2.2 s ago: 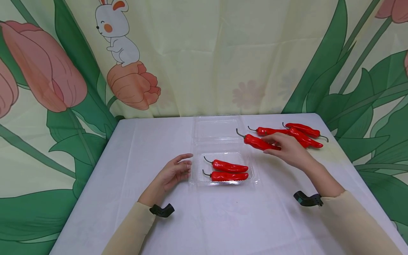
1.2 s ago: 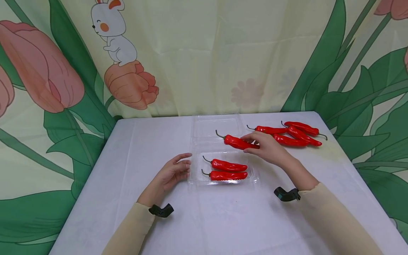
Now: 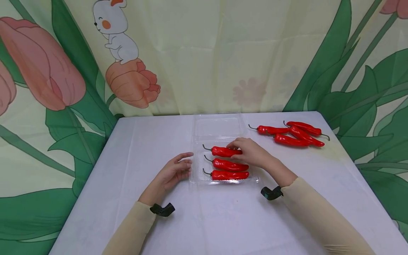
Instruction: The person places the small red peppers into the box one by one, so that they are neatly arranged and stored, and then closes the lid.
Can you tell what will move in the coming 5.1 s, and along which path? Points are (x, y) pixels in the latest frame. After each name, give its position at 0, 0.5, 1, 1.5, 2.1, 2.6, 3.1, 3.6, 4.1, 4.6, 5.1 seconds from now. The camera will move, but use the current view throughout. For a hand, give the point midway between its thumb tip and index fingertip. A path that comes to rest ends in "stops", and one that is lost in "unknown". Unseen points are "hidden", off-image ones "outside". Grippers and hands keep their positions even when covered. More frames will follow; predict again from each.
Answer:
right hand: (231, 155) (231, 158) (232, 155) (237, 150) (257, 144) (277, 142) (291, 140) (291, 143) (291, 145) (290, 148) (289, 150)

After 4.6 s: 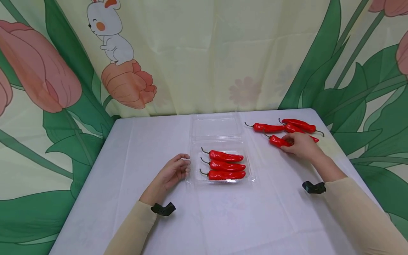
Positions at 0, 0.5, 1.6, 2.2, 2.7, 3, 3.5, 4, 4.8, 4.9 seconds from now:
small red pepper: (282, 143) (281, 145) (278, 144) (271, 141) (263, 141) (259, 141) (251, 146) (241, 151) (225, 165) (225, 166)
right hand: (285, 145) (284, 147) (280, 147) (274, 145) (266, 145) (262, 145) (255, 149) (245, 156) (229, 169) (229, 170)

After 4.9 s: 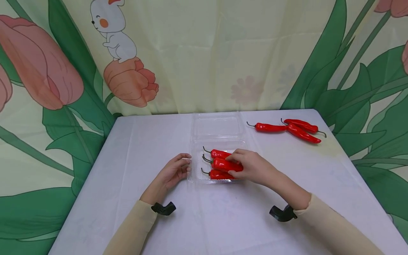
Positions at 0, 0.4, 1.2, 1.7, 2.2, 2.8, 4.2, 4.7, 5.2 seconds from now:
right hand: (231, 170) (231, 172) (230, 175) (229, 174) (231, 172) (245, 160) (294, 140) (309, 138) (313, 139)

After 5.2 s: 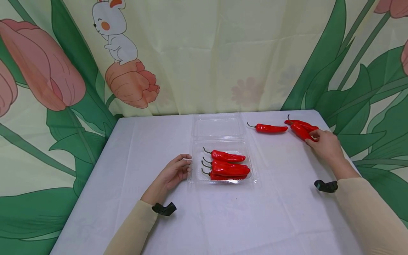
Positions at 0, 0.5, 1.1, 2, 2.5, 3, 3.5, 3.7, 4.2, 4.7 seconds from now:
small red pepper: (303, 134) (302, 135) (298, 136) (286, 133) (278, 133) (268, 134) (257, 137) (252, 140) (240, 144) (230, 148)
right hand: (313, 140) (311, 142) (307, 143) (295, 140) (287, 139) (277, 140) (266, 143) (260, 144) (249, 150) (239, 152)

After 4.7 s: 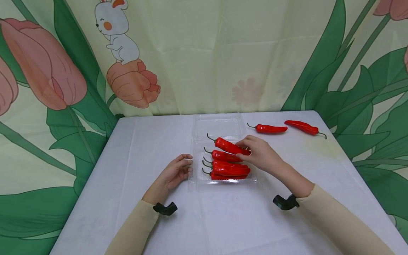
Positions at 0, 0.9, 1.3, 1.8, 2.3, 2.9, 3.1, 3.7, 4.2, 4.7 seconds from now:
small red pepper: (231, 147) (228, 159) stops
right hand: (240, 152) (236, 165) (237, 160) (239, 158) (242, 156) (253, 144) (259, 140) (274, 132) (273, 132) (273, 135)

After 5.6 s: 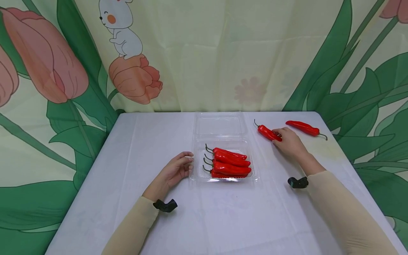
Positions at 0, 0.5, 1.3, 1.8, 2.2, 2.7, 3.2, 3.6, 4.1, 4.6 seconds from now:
small red pepper: (269, 133) (269, 133) (264, 132) (259, 133) (256, 133) (247, 136) (241, 139) (237, 141) (232, 145) (231, 148)
right hand: (276, 138) (275, 138) (270, 136) (266, 137) (262, 137) (253, 139) (247, 142) (242, 145) (238, 148) (236, 151)

